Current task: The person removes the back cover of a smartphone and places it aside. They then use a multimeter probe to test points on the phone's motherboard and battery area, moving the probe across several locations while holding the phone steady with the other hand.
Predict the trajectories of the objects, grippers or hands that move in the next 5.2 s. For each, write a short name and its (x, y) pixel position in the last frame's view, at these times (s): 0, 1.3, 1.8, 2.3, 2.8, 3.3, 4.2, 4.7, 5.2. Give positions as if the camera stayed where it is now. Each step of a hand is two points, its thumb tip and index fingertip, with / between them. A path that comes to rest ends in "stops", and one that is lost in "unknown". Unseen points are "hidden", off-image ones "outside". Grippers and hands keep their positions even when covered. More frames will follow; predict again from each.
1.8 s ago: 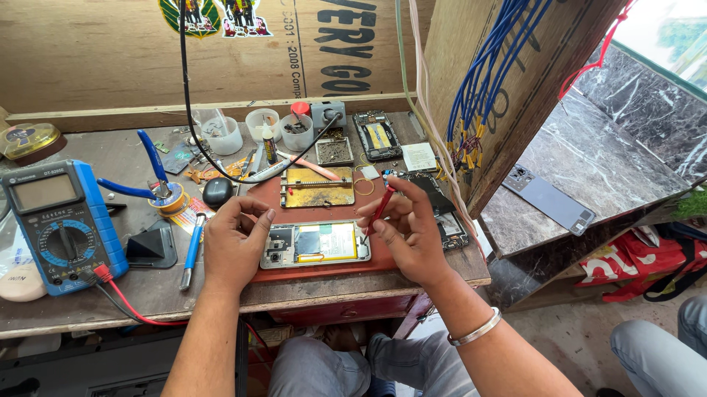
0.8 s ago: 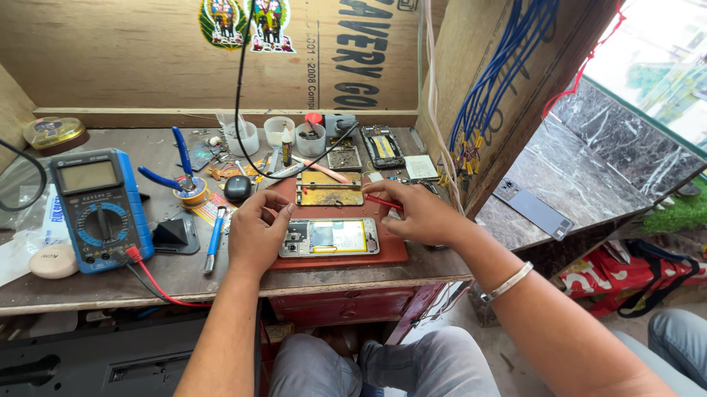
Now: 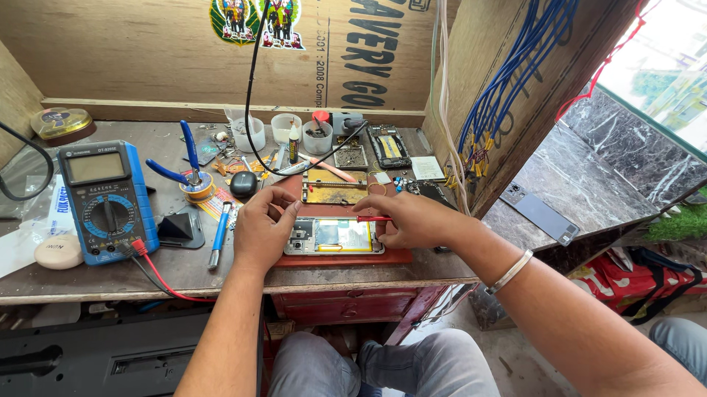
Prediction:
red precision screwdriver: (377, 218) (370, 221) (375, 190) (376, 203) (374, 211) (371, 214) (372, 195) (375, 191) (367, 234)
right hand: (383, 241)/(357, 209) (379, 229)/(371, 205) (375, 207)/(377, 183) (382, 223)/(376, 196) (378, 231)/(372, 205) (377, 233)/(371, 210) (374, 211)/(375, 185) (378, 214)/(377, 189) (379, 254)/(369, 229)

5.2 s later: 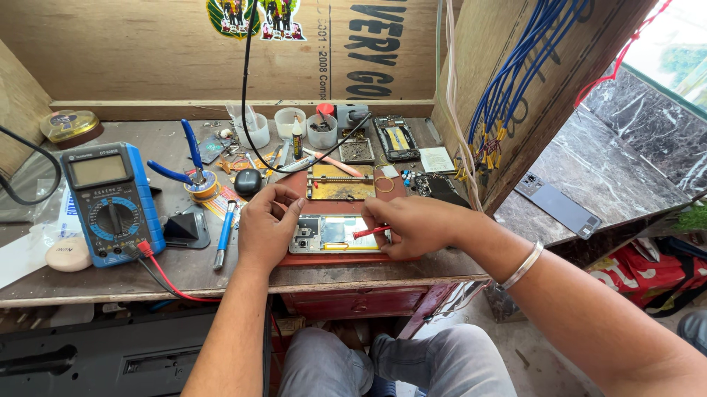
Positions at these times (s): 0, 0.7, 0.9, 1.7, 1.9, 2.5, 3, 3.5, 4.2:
red precision screwdriver: (373, 230) (367, 244) (368, 244) (370, 236) (374, 199) (383, 183) (379, 229) (378, 233) (386, 184)
right hand: (386, 251)/(375, 225) (384, 251)/(373, 235) (387, 254)/(374, 234) (384, 248)/(374, 223) (379, 218)/(377, 190) (382, 200)/(388, 175) (392, 249)/(385, 223) (390, 250)/(382, 226) (388, 205)/(392, 178)

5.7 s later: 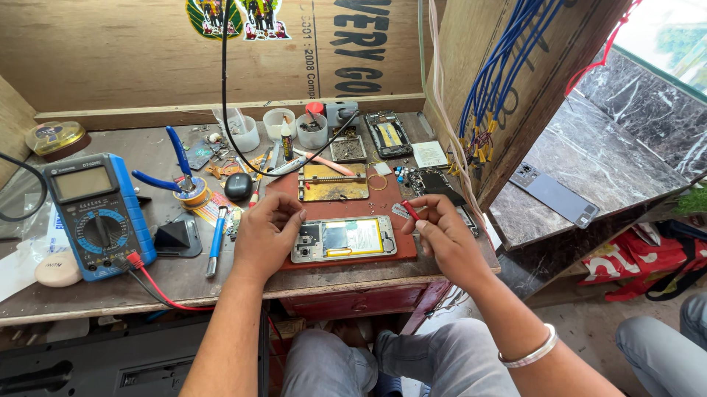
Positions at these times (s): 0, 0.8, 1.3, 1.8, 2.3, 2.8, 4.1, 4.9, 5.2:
red precision screwdriver: (413, 214) (337, 187) (331, 190) (323, 195) (324, 186) (319, 198) (325, 191) stops
left hand: (303, 214)/(298, 211) (286, 206)/(290, 201) (295, 207)/(290, 203) (296, 208)/(290, 205) (294, 209)/(289, 206) (290, 213)/(293, 208) (290, 213)/(295, 210) (301, 213)/(293, 210) (301, 213)/(294, 211)
right hand: (423, 224)/(413, 206) (337, 193)/(344, 152) (330, 197)/(329, 159) (312, 210)/(315, 166) (315, 199)/(313, 165) (321, 205)/(309, 174) (321, 204)/(316, 168) stops

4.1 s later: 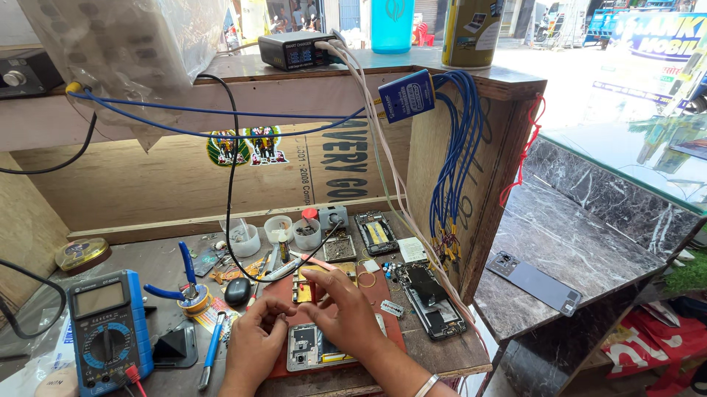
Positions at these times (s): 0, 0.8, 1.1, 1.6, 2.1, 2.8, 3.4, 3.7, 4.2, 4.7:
red precision screwdriver: (314, 294) (314, 295) (314, 295) (314, 293) (314, 293) (304, 296) (298, 296) (285, 299) stops
right hand: (310, 307)/(305, 274) (309, 308)/(305, 272) (310, 310)/(306, 273) (311, 309)/(305, 272) (319, 305)/(308, 268) (307, 307)/(304, 267) (302, 307)/(291, 271) (287, 312)/(272, 282) (295, 312)/(275, 286) (284, 319)/(272, 282)

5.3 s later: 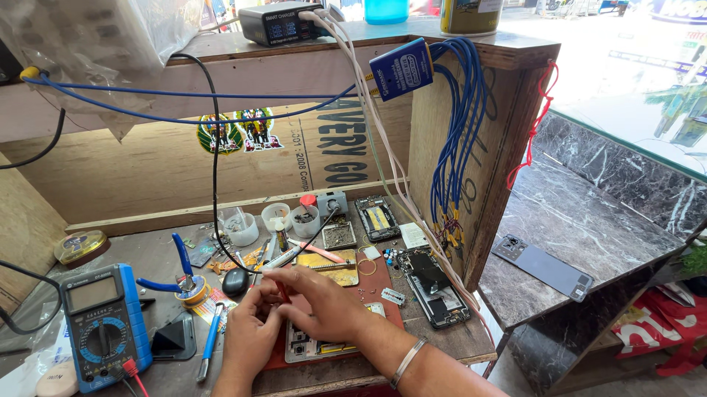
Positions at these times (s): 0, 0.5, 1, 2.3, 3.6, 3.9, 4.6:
right hand: (284, 309)/(268, 271) (288, 308)/(275, 264) (292, 306)/(276, 259) (279, 314)/(267, 276) (276, 302)/(263, 274) (278, 307)/(264, 272) (280, 309)/(267, 266)

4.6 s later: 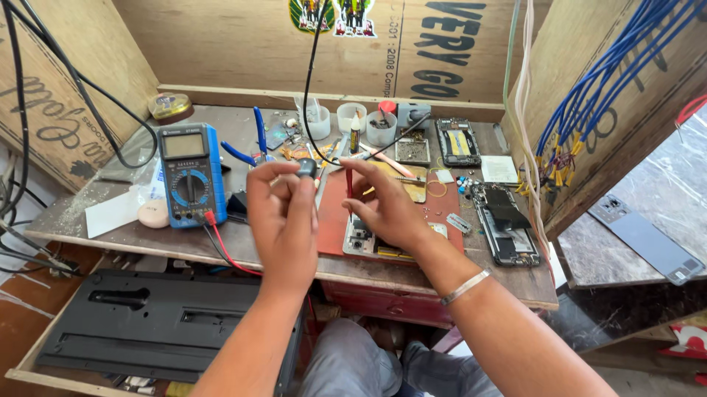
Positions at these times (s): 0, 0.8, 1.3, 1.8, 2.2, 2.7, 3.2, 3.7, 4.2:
red precision screwdriver: (349, 187) (353, 189) (350, 199) (341, 209) (345, 206) (347, 206) (346, 206) (345, 205) (365, 210)
left hand: (306, 188)/(294, 177) (339, 184)/(336, 175) (341, 182)/(336, 176) (335, 186)/(332, 175) (337, 183)/(332, 175) (339, 183)/(334, 178) stops
right hand: (348, 207)/(344, 162) (356, 206)/(348, 160) (352, 219)/(344, 172) (339, 225)/(329, 187) (344, 215)/(333, 185) (346, 214)/(337, 183) (347, 212)/(334, 182) (343, 223)/(336, 180) (362, 218)/(365, 185)

